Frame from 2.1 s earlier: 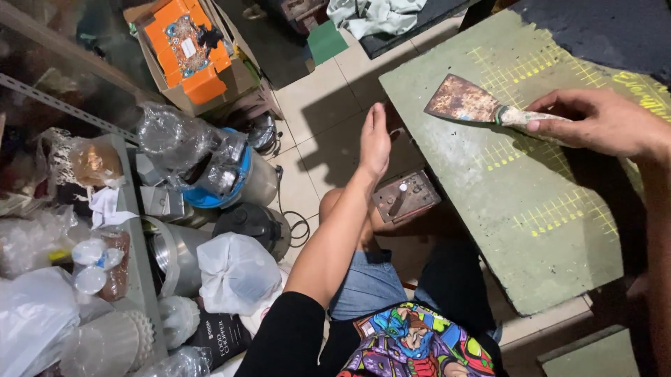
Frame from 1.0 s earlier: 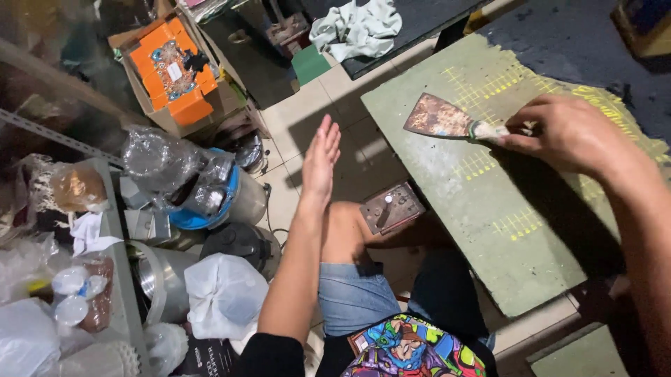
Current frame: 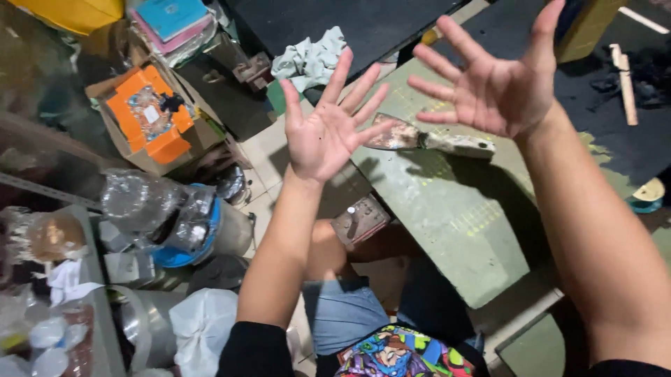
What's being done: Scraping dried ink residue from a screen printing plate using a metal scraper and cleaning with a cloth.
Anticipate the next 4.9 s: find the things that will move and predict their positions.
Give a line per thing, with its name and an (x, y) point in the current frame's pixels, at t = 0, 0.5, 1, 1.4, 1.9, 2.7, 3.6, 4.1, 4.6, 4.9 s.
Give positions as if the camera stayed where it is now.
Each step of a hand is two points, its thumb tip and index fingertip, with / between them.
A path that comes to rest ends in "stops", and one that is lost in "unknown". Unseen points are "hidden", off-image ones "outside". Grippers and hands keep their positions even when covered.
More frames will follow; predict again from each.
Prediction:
rusty metal scraper: (417, 139) (417, 139) (417, 139) (419, 138) (363, 61) (346, 57) (336, 53) (372, 61) (541, 72) (519, 104)
pale green cloth: (308, 61) (308, 61) (308, 61) (320, 52) (300, 43) stops
left hand: (284, 81)/(350, 52) (398, 110)/(404, 91) (359, 98)/(355, 75) (308, 55)/(315, 58) (309, 68)/(304, 48) (339, 94)/(294, 54) (341, 90)/(312, 56) (341, 90)/(304, 52) (435, 147)/(436, 109) (412, 86)/(396, 62)
right hand: (553, 19)/(438, 19) (561, 44)/(442, 56) (436, 165)/(430, 132) (447, 165)/(436, 136) (387, 80)/(382, 60) (369, 68)/(369, 70) (355, 57)/(368, 72) (404, 71)/(402, 58) (580, 116)/(572, 79) (519, 142)/(525, 138)

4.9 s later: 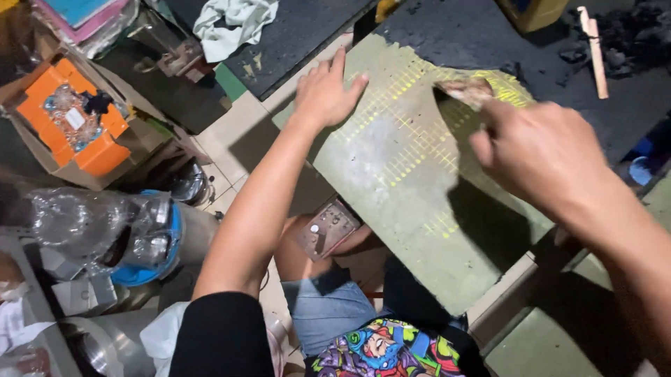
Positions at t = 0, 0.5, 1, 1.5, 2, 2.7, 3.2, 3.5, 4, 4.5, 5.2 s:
rusty metal scraper: (484, 97) (445, 72) (446, 73) (476, 94) (446, 75) (477, 71) (503, 83) (512, 136) (541, 115) (549, 81) (538, 98)
left hand: (365, 75)/(345, 47) (362, 84)/(350, 58) (363, 85)/(350, 58) (359, 85)/(348, 57) (360, 84)/(348, 57) (365, 78)/(345, 41) (416, 97)/(414, 80) (442, 97)/(452, 66) (448, 82)/(462, 44) (460, 96)/(459, 67) (449, 85)/(454, 74)
right hand: (486, 137)/(491, 130) (455, 93)/(475, 111) (461, 97)/(465, 119) (487, 110)/(490, 119) (481, 97)/(480, 125) (490, 89)/(484, 93) (537, 117)/(548, 79) (549, 183)/(549, 153) (586, 156)/(591, 125) (584, 117)/(592, 84) (577, 126)/(579, 92)

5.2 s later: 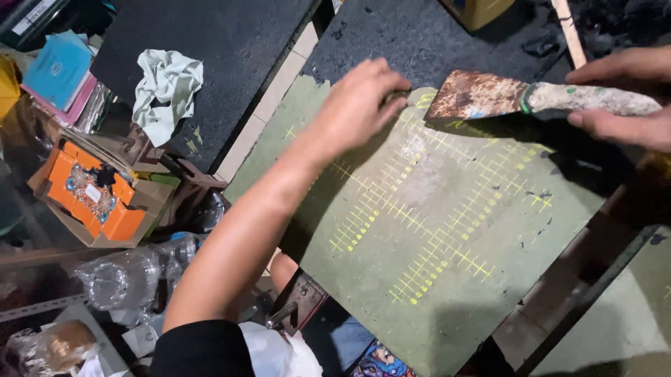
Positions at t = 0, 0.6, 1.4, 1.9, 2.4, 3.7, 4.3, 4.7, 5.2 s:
rusty metal scraper: (516, 98) (468, 121) (491, 111) (519, 95) (444, 143) (439, 131) (469, 120) (481, 129) (422, 141)
left hand: (404, 102)/(408, 86) (395, 78)/(398, 85) (399, 79)/(397, 87) (419, 92)/(405, 74) (409, 83)/(398, 77) (412, 74)/(403, 65) (411, 70)/(397, 65) (392, 104)/(371, 77) (390, 87)/(378, 84)
right hand: (572, 126)/(569, 80) (520, 142)/(510, 113) (549, 132)/(536, 97) (580, 114)/(573, 74) (493, 165)/(485, 135) (496, 145)/(491, 115) (522, 138)/(520, 121) (538, 144)/(532, 122) (474, 154)/(464, 126)

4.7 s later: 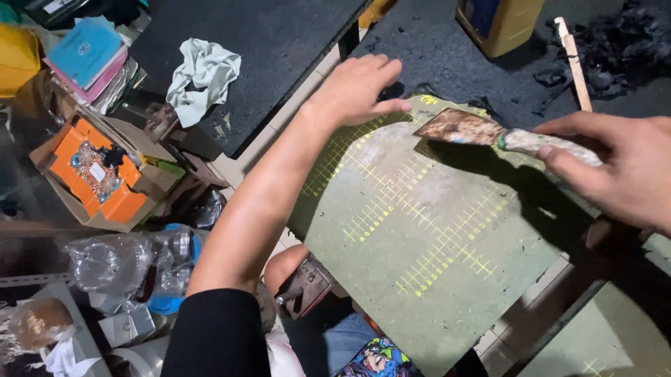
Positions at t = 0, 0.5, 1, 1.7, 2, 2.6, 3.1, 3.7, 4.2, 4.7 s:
rusty metal scraper: (493, 135) (439, 140) (439, 120) (450, 121) (454, 117) (446, 139) (432, 132) (429, 121) (435, 146) (427, 137)
left hand: (413, 108)/(395, 83) (411, 94)/(400, 91) (411, 84)/(397, 83) (410, 79)/(400, 76) (409, 76)/(398, 75) (403, 96)/(389, 92) (397, 84)/(377, 88) (398, 73)/(376, 79) (397, 59)/(373, 74) (396, 89)/(381, 93)
right hand: (543, 150)/(539, 133) (486, 154)/(478, 131) (483, 136)/(479, 117) (485, 136)/(485, 123) (491, 130)/(496, 123) (494, 156)/(488, 134) (470, 141)/(470, 122) (461, 127)/(466, 116) (476, 161)/(476, 146) (464, 154)/(462, 132)

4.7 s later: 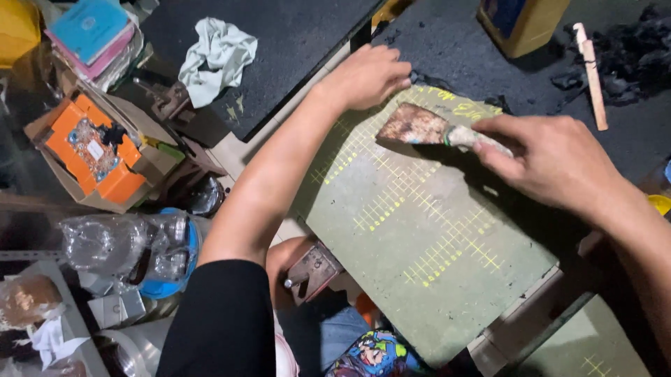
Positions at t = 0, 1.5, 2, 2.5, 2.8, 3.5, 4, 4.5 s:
rusty metal scraper: (440, 133) (453, 142) (532, 162) (523, 151) (520, 143) (505, 156) (501, 139) (470, 134)
left hand: (409, 85)/(393, 88) (390, 56)/(381, 48) (465, 104)/(478, 81) (457, 89)/(456, 90) (455, 83)/(454, 86) (460, 105)/(457, 88) (463, 88)/(454, 89) (467, 81)/(456, 84)
right hand: (476, 151)/(475, 130) (485, 160)/(494, 144) (584, 193)/(576, 162) (571, 175)/(572, 141) (555, 176)/(560, 142) (550, 186)/(538, 149) (532, 163)/(527, 135) (507, 160)/(501, 138)

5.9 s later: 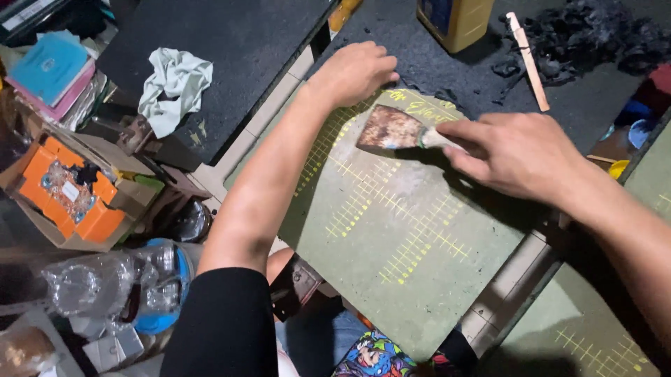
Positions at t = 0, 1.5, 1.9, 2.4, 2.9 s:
rusty metal scraper: (417, 134) (408, 102) (392, 76) (387, 74) (410, 48)
left hand: (397, 78)/(381, 77) (344, 99)/(358, 76) (342, 96)/(353, 70) (344, 92)/(345, 60) (289, 74)/(270, 39)
right hand: (447, 154)/(440, 128) (427, 116)/(428, 101) (416, 81)/(415, 66) (404, 80)/(401, 67) (441, 70)/(432, 53)

